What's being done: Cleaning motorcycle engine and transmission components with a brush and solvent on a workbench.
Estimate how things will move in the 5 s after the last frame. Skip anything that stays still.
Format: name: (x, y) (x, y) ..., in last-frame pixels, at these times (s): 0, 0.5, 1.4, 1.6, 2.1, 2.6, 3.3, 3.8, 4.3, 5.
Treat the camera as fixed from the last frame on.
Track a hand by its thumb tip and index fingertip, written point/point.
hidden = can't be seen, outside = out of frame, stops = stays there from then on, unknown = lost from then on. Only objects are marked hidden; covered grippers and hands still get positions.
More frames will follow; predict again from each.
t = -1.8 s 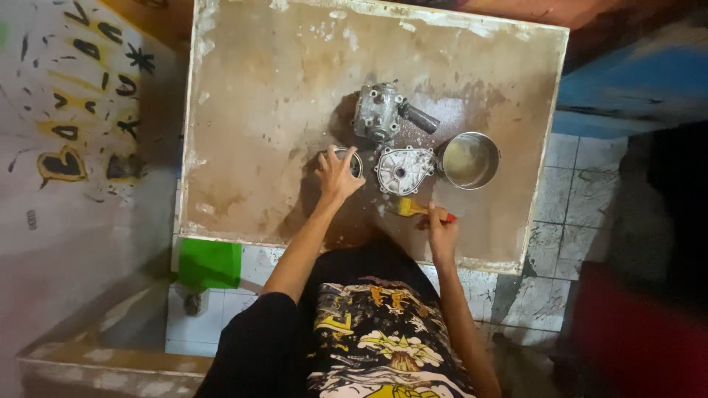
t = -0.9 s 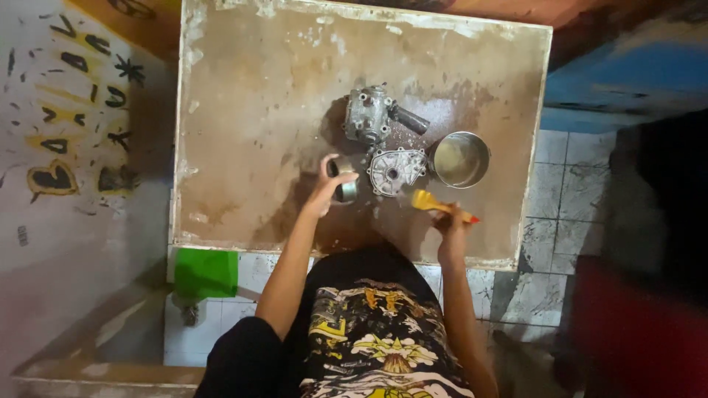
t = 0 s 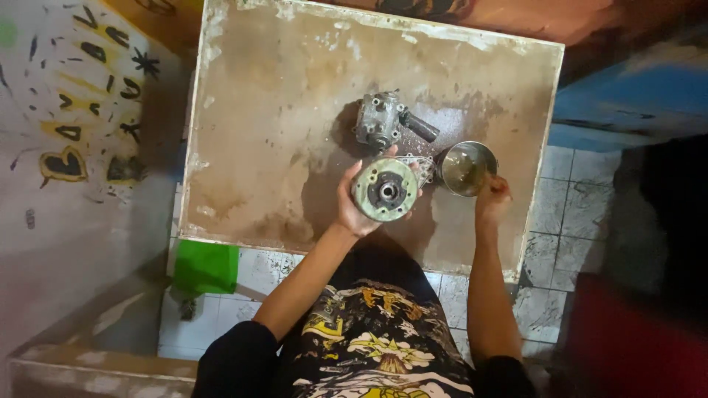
round metal flywheel rotor: (386, 190) (386, 191) (392, 182) (393, 181) (391, 177) (388, 177) (376, 167) (380, 163) (380, 172) (386, 179)
yellow brush with red handle tip: (482, 180) (489, 186) (432, 196) (440, 198) (414, 223) (426, 209) (444, 216) (413, 245) (414, 249) (447, 193)
left hand: (354, 162)/(397, 146) (351, 162)/(398, 144) (360, 152)/(400, 137) (361, 152)/(400, 138) (358, 148)/(397, 135) (354, 150)/(395, 131) (341, 144)/(379, 123) (340, 140)/(381, 119) (343, 149)/(386, 126) (351, 154)/(394, 136)
right hand: (482, 177)/(486, 183) (499, 202)/(492, 197) (443, 192)/(443, 180) (458, 207)/(424, 202) (404, 227)/(405, 216) (433, 201)/(426, 194) (431, 231)/(432, 230) (402, 247)/(402, 240) (478, 279)/(437, 248) (438, 216)/(430, 198)

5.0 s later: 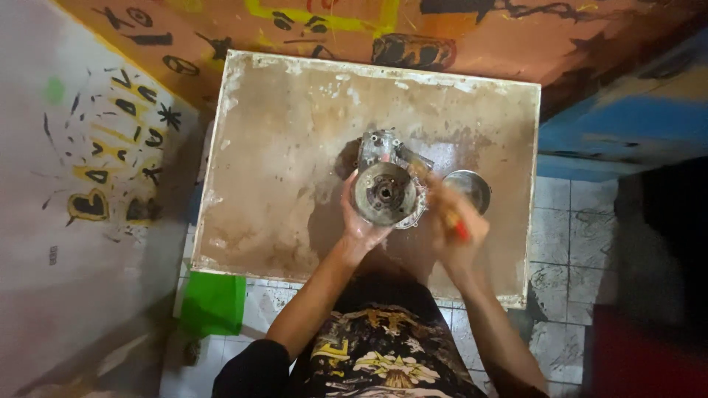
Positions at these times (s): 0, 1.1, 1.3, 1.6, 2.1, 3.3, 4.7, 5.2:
round metal flywheel rotor: (385, 193) (380, 196) (379, 197) (377, 193) (370, 188) (368, 190) (374, 185) (374, 183)
yellow brush with red handle tip: (438, 197) (394, 230) (398, 221) (396, 240) (430, 229) (407, 217) (447, 210) (407, 248)
left hand: (354, 173)/(390, 155) (347, 174)/(386, 159) (348, 175)/(389, 158) (345, 171)/(382, 155) (335, 168)/(373, 149) (334, 171)/(372, 150) (339, 169)/(378, 152) (340, 163)/(379, 144)
right hand: (432, 219)/(423, 201) (389, 241)/(384, 242) (415, 223)/(405, 215) (413, 234)/(404, 223) (428, 224)/(427, 203) (426, 219)/(420, 205) (435, 225)/(431, 204) (395, 256)/(391, 242)

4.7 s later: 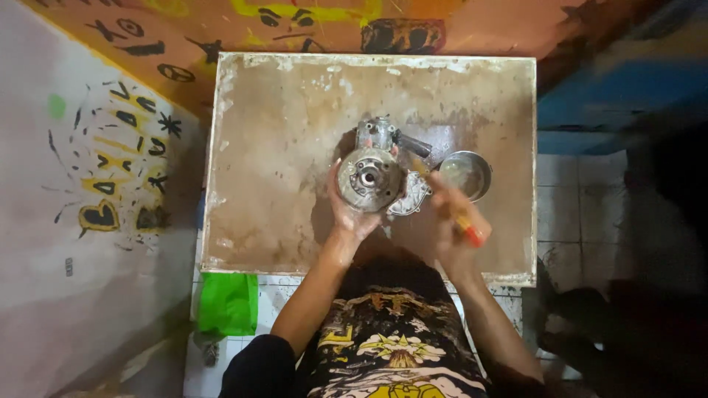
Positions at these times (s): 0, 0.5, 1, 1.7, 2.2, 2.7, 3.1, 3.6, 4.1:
round metal flywheel rotor: (370, 179) (369, 176) (376, 180) (379, 182) (378, 184) (379, 186) (377, 185) (380, 188) (381, 189)
yellow brush with red handle tip: (444, 199) (404, 240) (395, 238) (437, 205) (403, 248) (433, 217) (394, 239) (402, 206) (424, 187)
left hand: (334, 165)/(371, 145) (334, 159)/(372, 138) (340, 162)/(377, 141) (345, 162)/(383, 141) (341, 162)/(379, 141) (343, 162)/(382, 143) (343, 160)/(380, 142) (350, 163)/(388, 150) (347, 165)/(384, 153)
right hand: (433, 215)/(427, 194) (392, 248)/(388, 234) (417, 230)/(410, 216) (469, 228)/(433, 213) (417, 250)/(409, 242) (428, 204)/(424, 198) (392, 240)/(386, 234) (417, 198)/(407, 180) (407, 201)/(396, 191)

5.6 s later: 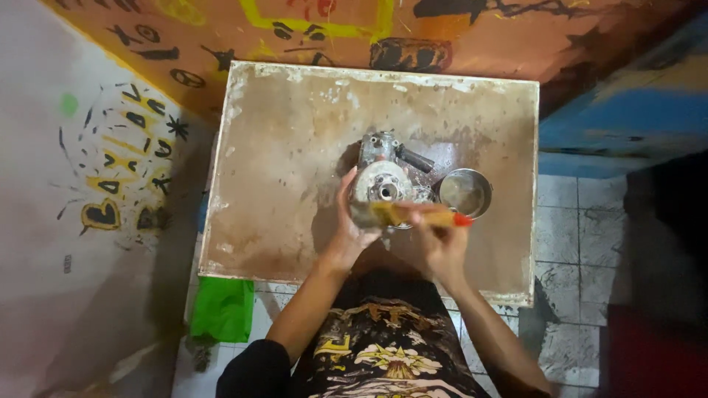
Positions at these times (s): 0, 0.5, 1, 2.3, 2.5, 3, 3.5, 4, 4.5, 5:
yellow brush with red handle tip: (409, 216) (412, 242) (413, 239) (393, 253) (431, 212) (423, 226) (401, 251) (405, 258) (421, 220) (440, 226)
left hand: (351, 169)/(384, 158) (345, 166)/(382, 152) (343, 170)/(378, 152) (337, 165)/(374, 145) (337, 165)/(373, 146) (339, 164)/(384, 153) (349, 157)/(386, 155) (348, 164)/(385, 164) (359, 167)/(382, 167) (366, 180)/(374, 175)
right hand: (403, 229)/(399, 223) (405, 258)/(407, 247) (433, 238)/(421, 246) (399, 251)/(393, 238) (434, 212)/(432, 205) (399, 240)/(393, 238) (386, 264)/(383, 257) (406, 247)/(402, 237) (431, 209)/(430, 201) (421, 235)/(410, 226)

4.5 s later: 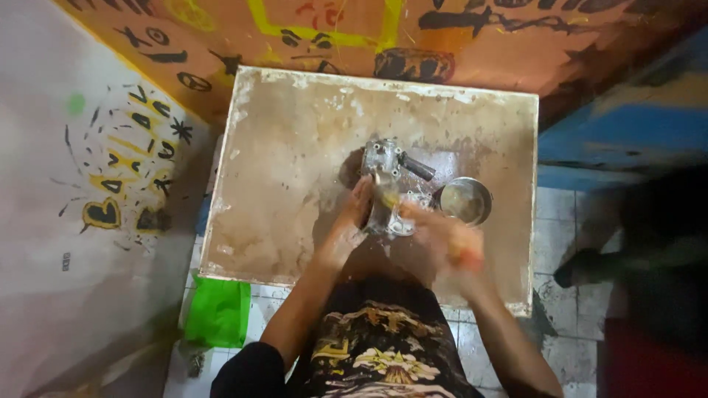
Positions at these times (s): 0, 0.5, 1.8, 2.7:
round metal flywheel rotor: (378, 202) (376, 204) (371, 200) (389, 189)
yellow brush with red handle tip: (423, 227) (442, 234) (421, 283) (414, 281)
left hand: (362, 173)/(385, 174) (368, 187)/(376, 182) (356, 174)/(385, 181) (366, 174)/(398, 189)
right hand: (433, 217)/(432, 209) (423, 242)/(412, 233) (412, 293)/(410, 287) (426, 284)/(417, 277)

